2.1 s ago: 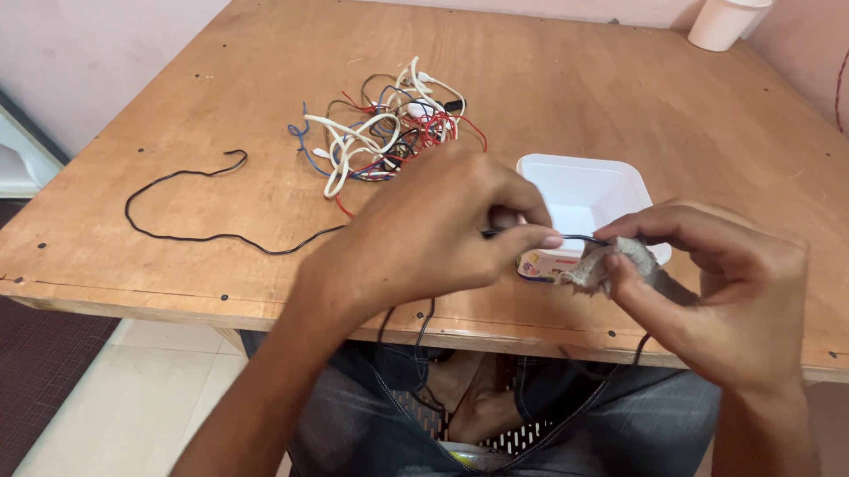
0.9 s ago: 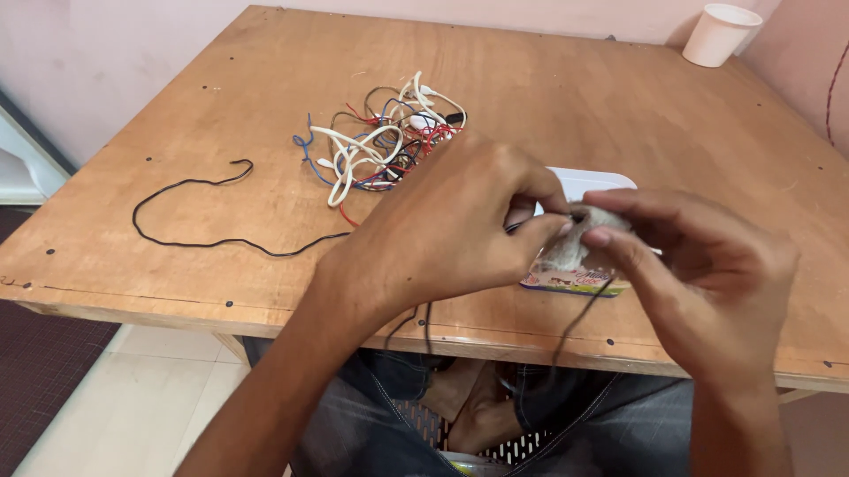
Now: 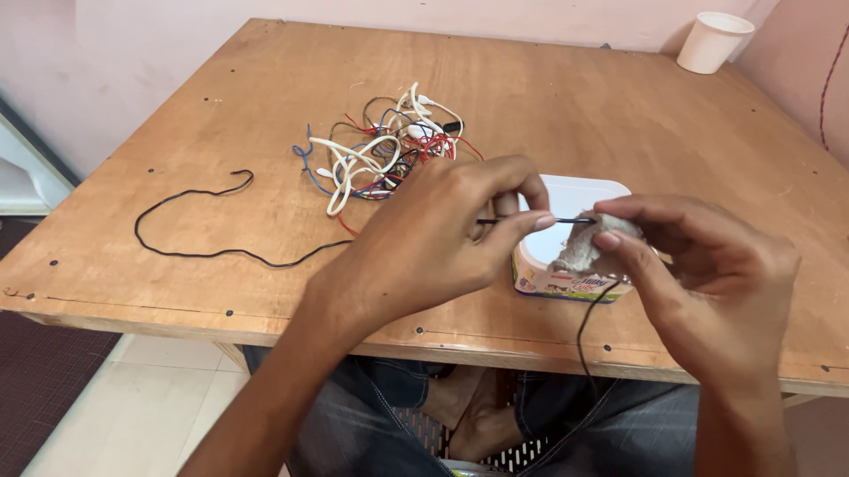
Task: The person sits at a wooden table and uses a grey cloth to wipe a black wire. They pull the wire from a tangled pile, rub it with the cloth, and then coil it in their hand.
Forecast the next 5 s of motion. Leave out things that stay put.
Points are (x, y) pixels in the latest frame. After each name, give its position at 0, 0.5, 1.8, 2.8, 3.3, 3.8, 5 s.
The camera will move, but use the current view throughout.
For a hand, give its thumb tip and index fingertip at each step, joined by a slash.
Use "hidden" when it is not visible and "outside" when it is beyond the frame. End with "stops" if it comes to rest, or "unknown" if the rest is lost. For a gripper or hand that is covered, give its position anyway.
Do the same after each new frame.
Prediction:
black wire: (568, 220) (562, 218) (556, 226) (559, 226) (560, 223) (541, 231) (557, 234)
left hand: (538, 225)/(534, 217) (528, 216)/(536, 206) (541, 236)/(537, 221) (523, 236)/(531, 223) (529, 224)/(533, 215) (545, 244)/(540, 233) (535, 244)/(533, 233)
right hand: (606, 233)/(613, 200) (608, 230)/(614, 199) (612, 239)/(618, 204) (618, 236)/(625, 203) (608, 243)/(610, 212) (593, 244)/(596, 215) (600, 243)/(605, 212)

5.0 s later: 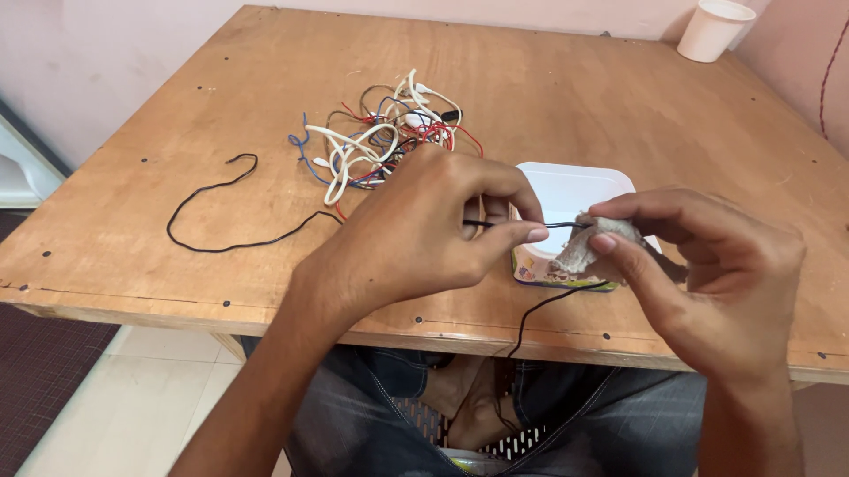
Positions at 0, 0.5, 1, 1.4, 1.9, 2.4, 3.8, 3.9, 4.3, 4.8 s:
black wire: (557, 225) (554, 232) (534, 236) (535, 230) (527, 235) (526, 232) (495, 207) (497, 209) (503, 212) (512, 223)
grey cloth: (592, 246) (591, 249) (563, 254) (567, 244) (558, 258) (556, 253) (525, 222) (527, 223) (526, 230) (527, 242)
left hand: (535, 235)/(533, 225) (531, 241)/(530, 233) (532, 247)/(533, 233) (509, 235)/(509, 220) (504, 240)/(503, 229) (507, 244)/(498, 234) (497, 219)/(494, 203) (493, 214)/(493, 204) (497, 219)/(493, 207) (509, 229)/(508, 217)
right hand: (601, 234)/(606, 203) (597, 240)/(601, 208) (567, 245)/(571, 220) (571, 238)/(575, 212) (561, 248)/(562, 224) (558, 242)/(560, 218) (529, 217)/(530, 189) (532, 215)/(532, 189) (531, 224)/(531, 197) (528, 232)/(527, 207)

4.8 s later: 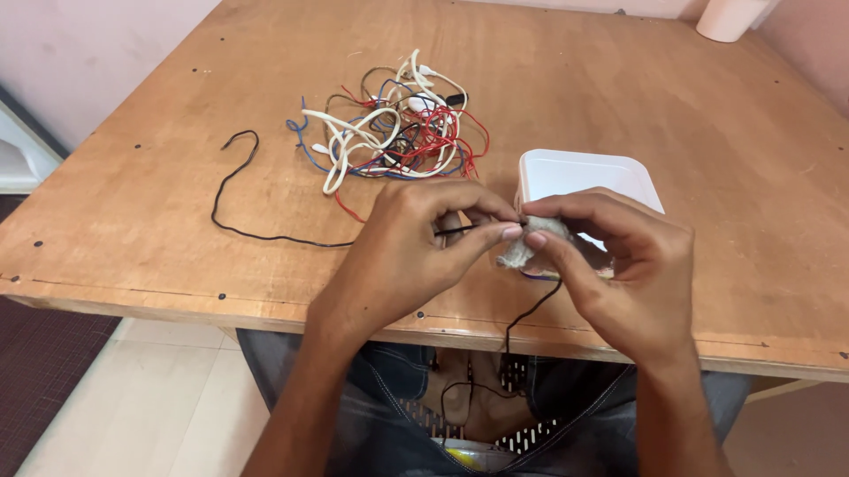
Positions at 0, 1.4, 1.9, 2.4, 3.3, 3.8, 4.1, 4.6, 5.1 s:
grey cloth: (531, 244) (550, 237) (549, 244) (548, 250) (540, 256) (538, 254) (545, 248) stops
left hand: (511, 231)/(511, 217) (513, 230)/(509, 215) (504, 240)/(498, 226) (485, 240)/(480, 224) (492, 244)/(488, 228) (502, 245)/(494, 231) (480, 245)/(473, 229) (484, 237)/(485, 224) (491, 253)/(494, 240)
right hand: (531, 233)/(532, 206) (553, 234)/(556, 206) (553, 233)/(555, 205) (555, 236)/(553, 210) (542, 242)/(539, 218) (541, 242)/(539, 216) (548, 239)/(549, 210) (550, 239)/(551, 210) (541, 242)/(542, 216)

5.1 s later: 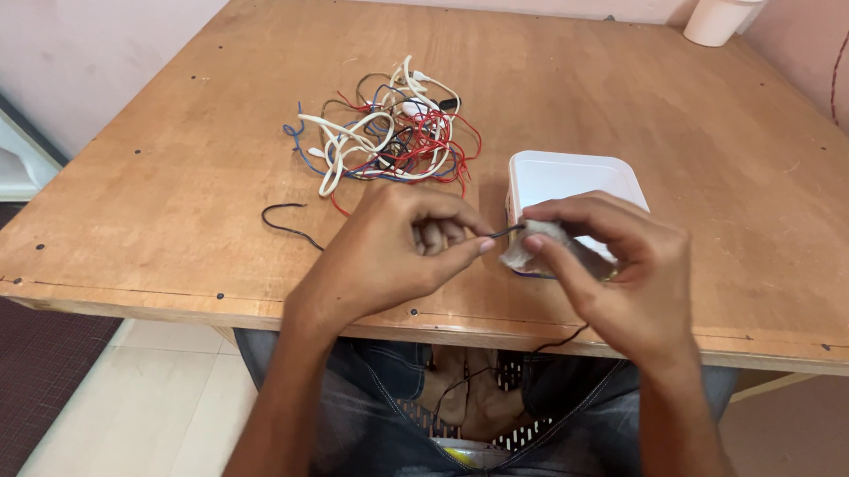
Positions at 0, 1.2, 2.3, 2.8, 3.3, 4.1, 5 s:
black wire: (504, 232) (475, 257) (475, 244) (479, 253) (478, 257) (477, 269) (474, 269)
grey cloth: (536, 246) (517, 265) (501, 264) (509, 266) (514, 270) (501, 280) (499, 281)
left hand: (484, 248)/(486, 237) (437, 272)/(435, 255) (451, 258)/(449, 245) (457, 263)/(455, 247) (452, 269)/(452, 256) (469, 276)/(464, 264) (459, 275)/(454, 269)
right hand: (531, 237)/(531, 213) (519, 260)/(519, 235) (504, 260)/(506, 233) (511, 261)/(511, 236) (516, 267)/(517, 243) (498, 274)/(498, 252) (497, 277)/(495, 254)

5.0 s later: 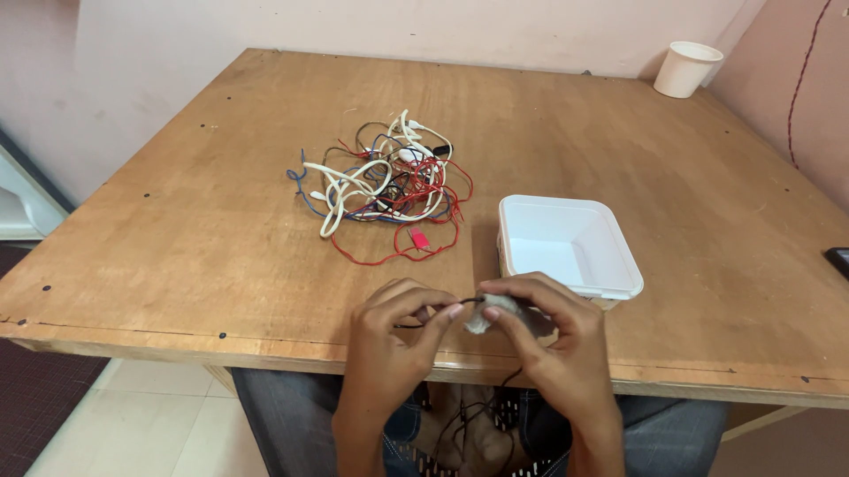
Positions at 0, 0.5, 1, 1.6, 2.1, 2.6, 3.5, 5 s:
black wire: (470, 301) (529, 371) (505, 381) (517, 359) (516, 340) (478, 325) (420, 340) (470, 327)
grey cloth: (494, 313) (520, 287) (497, 292) (506, 267) (561, 223) (626, 182) (449, 321) (458, 313)
left hand: (455, 307)/(450, 300) (424, 293)/(437, 277) (435, 239)/(446, 212) (526, 333)/(534, 310) (526, 333)/(523, 328) (471, 339)/(469, 338) (429, 297)/(431, 288) (429, 276)/(440, 293)
right hand: (491, 309)/(489, 286) (524, 279)/(527, 258) (487, 290)/(483, 264) (517, 252)/(522, 228) (583, 205)/(594, 179) (656, 154)/(675, 129) (450, 307)/(446, 288) (488, 320)/(474, 432)

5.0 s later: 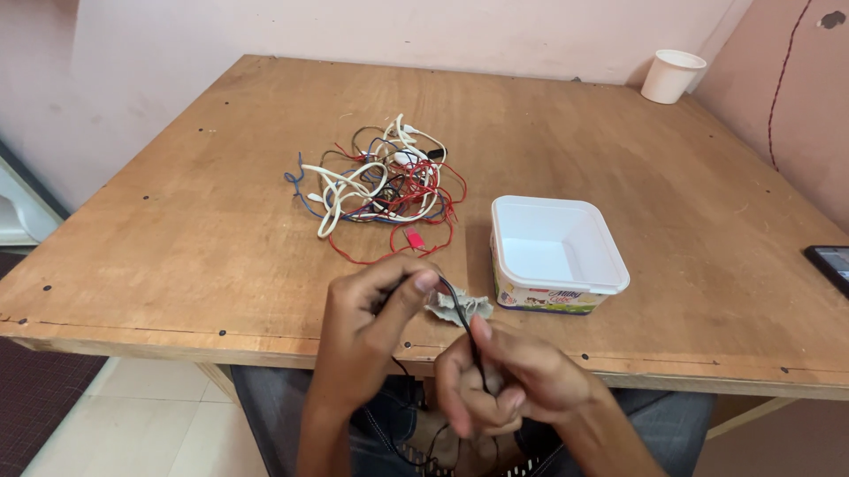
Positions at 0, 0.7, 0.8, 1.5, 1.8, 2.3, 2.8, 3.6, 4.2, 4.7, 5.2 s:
black wire: (464, 321) (427, 237) (432, 237) (430, 255) (433, 264) (429, 263) (438, 276) (392, 259) (481, 259) (477, 233) (441, 248)
left hand: (425, 273)/(436, 289) (433, 253)/(430, 235) (442, 257)/(431, 248) (424, 269)/(411, 258) (439, 275)/(423, 275) (429, 258)/(424, 253) (438, 290)/(437, 282) (428, 261)/(416, 258) (436, 254)/(438, 223) (459, 256)/(454, 237) (449, 251)/(426, 245)
right hand: (482, 314)/(469, 421) (469, 146)/(447, 176) (474, 145)/(454, 182) (466, 179)/(445, 233) (502, 162)/(492, 197) (488, 165)/(466, 214) (430, 204)/(409, 237) (456, 248)/(451, 308) (510, 176)/(502, 211) (531, 171)/(503, 210) (497, 180)/(484, 208)

